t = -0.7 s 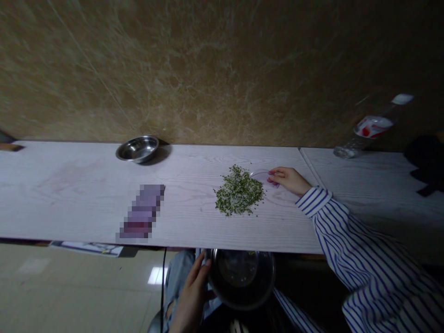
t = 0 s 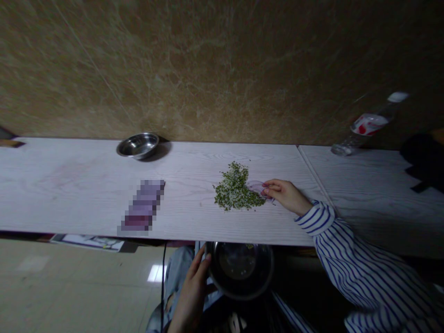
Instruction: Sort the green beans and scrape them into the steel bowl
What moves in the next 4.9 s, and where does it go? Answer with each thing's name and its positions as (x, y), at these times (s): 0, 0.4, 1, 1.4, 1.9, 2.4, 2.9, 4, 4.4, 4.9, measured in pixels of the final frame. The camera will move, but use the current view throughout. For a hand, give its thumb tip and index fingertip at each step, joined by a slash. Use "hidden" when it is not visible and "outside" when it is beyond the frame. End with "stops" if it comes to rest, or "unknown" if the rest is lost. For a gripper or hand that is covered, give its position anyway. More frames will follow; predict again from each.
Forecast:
clear plastic protractor: (258, 189) (257, 194) (258, 194) (253, 198) (250, 205) (254, 207) (257, 215) (264, 221) (264, 225) (263, 228)
right hand: (260, 191)/(261, 188) (259, 195)/(259, 192) (262, 196)/(260, 193) (259, 200)/(257, 196) (258, 208)/(253, 203) (264, 210)/(258, 206) (265, 215)/(257, 211) (274, 221)/(268, 216) (276, 225)/(270, 221) (274, 227)/(268, 223)

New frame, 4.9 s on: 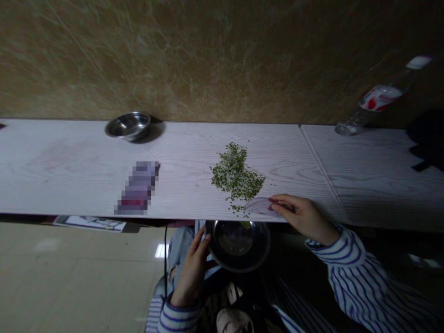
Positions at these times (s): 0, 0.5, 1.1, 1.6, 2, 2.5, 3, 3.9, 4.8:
clear plastic protractor: (260, 206) (259, 202) (262, 199) (257, 202) (254, 202) (255, 202) (251, 203) (247, 197) (257, 205)
right hand: (272, 205)/(266, 202) (270, 203)/(265, 199) (270, 199)/(266, 194) (267, 202)/(261, 198) (264, 202)/(258, 198) (265, 201)/(259, 197) (262, 202)/(256, 197) (259, 198)/(253, 192) (267, 206)/(263, 200)

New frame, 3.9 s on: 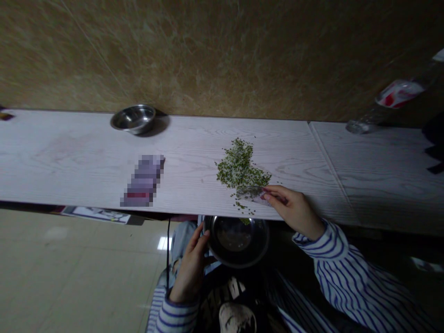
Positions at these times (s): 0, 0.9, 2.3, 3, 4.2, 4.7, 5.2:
clear plastic protractor: (253, 194) (263, 202) (250, 196) (252, 196) (262, 200) (254, 199) (253, 200)
right hand: (265, 196)/(259, 189) (273, 204)/(269, 197) (262, 202)/(258, 193) (264, 203)/(260, 194) (272, 205)/(268, 198) (268, 205)/(262, 198) (267, 204)/(261, 196)

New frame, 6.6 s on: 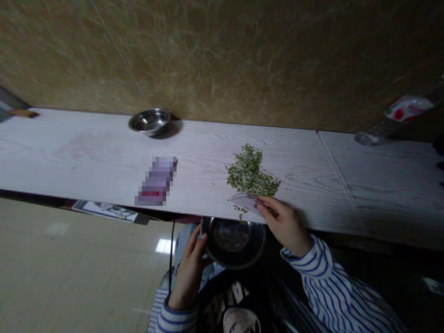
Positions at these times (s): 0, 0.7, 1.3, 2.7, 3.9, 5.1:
clear plastic protractor: (246, 202) (241, 207) (239, 211) (304, 207) (302, 181) (286, 191)
large steel bowl: (234, 240) (231, 241) (236, 244) (241, 251) hidden (255, 247)
left hand: (205, 233)/(202, 224) (202, 232)/(201, 222) (208, 237)/(205, 226) (214, 257)/(209, 236) unknown
right hand: (259, 205)/(253, 198) (255, 204)/(247, 202) (252, 215)/(246, 208) (315, 213)/(312, 204) (311, 187)/(309, 182) (293, 195)/(292, 189)

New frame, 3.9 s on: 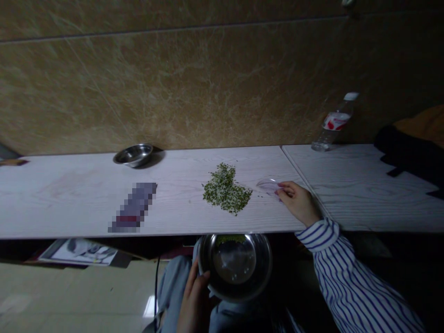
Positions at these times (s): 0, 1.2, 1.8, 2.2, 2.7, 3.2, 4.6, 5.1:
clear plastic protractor: (270, 188) (256, 198) (259, 202) (260, 207) (261, 211) (267, 220) (255, 223) (254, 220)
right hand: (278, 191)/(277, 187) (262, 200)/(262, 196) (267, 203)/(267, 199) (268, 209)/(267, 204) (271, 214)/(270, 209) (279, 222)/(277, 217) (266, 225)/(263, 218) (262, 223)/(259, 217)

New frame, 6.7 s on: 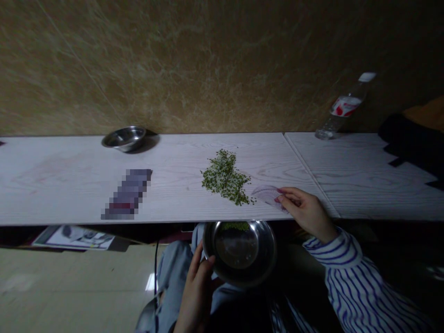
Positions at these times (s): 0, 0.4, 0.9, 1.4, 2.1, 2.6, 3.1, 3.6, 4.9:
clear plastic protractor: (268, 195) (270, 199) (266, 209) (266, 205) (267, 201) (267, 201) (263, 201) (261, 201) (255, 204)
right hand: (276, 197)/(275, 192) (279, 201)/(279, 196) (277, 211)/(275, 205) (278, 207)/(275, 201) (275, 202)/(275, 198) (275, 204)/(274, 199) (272, 202)/(271, 197) (270, 203)/(268, 198) (267, 204)/(262, 198)

